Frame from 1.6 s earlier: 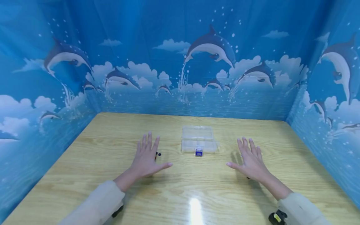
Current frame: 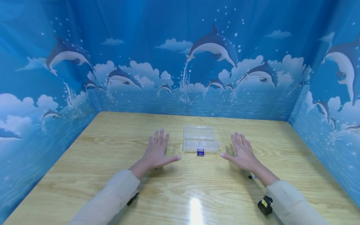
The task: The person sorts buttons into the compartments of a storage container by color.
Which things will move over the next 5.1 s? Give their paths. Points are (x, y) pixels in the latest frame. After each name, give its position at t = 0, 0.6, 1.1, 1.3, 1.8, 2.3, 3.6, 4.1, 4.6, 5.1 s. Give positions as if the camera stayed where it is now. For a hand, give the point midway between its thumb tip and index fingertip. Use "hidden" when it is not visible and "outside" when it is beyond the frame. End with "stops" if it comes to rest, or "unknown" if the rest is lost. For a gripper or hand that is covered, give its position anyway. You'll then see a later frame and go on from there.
left hand: (173, 145) (181, 141) (184, 138) (185, 136) (187, 136) (188, 136) (189, 139) unknown

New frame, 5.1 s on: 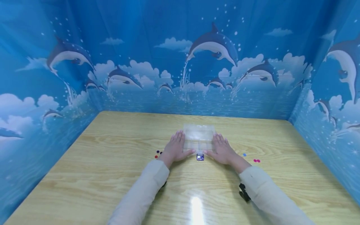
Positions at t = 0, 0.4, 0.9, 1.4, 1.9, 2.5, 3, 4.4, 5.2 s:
clear plastic compartment box: (200, 140) (200, 141) (200, 142) (200, 143) (200, 145) (200, 147) hidden (200, 152) (200, 154)

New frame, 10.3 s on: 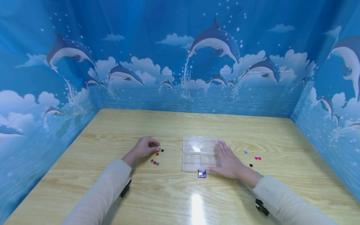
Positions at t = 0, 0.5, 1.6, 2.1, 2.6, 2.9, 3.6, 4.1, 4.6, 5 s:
dark purple button: (159, 149) (159, 149) (158, 149) (159, 148) (161, 147) (163, 148) (168, 150) (174, 151) (179, 152) (182, 153)
left hand: (159, 147) (159, 149) (157, 150) (157, 148) (159, 148) (161, 148) (166, 150) (172, 151) (177, 152) (180, 152)

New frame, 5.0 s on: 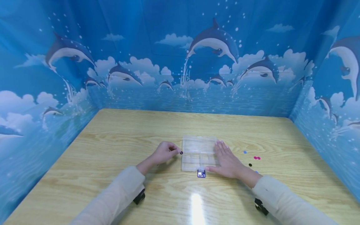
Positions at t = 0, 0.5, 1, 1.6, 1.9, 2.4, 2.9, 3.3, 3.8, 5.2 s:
dark purple button: (181, 153) (185, 153) (187, 154) (187, 158) stops
left hand: (179, 152) (182, 153) (185, 154) (185, 155) (185, 153) (181, 146) (174, 142) (170, 143) (165, 145) (162, 150)

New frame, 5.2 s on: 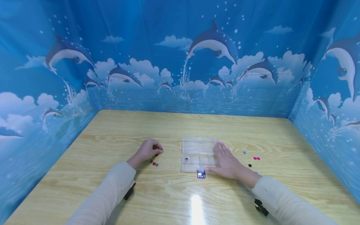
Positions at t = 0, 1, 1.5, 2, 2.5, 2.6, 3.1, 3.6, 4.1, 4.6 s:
dark purple button: (161, 151) (163, 150) (164, 150) (164, 148) (167, 148) (168, 148) (171, 148) (173, 149) (176, 149) (178, 150)
left hand: (162, 151) (161, 150) (162, 150) (163, 149) (165, 149) (166, 149) (169, 148) (171, 149) (173, 150) (176, 150)

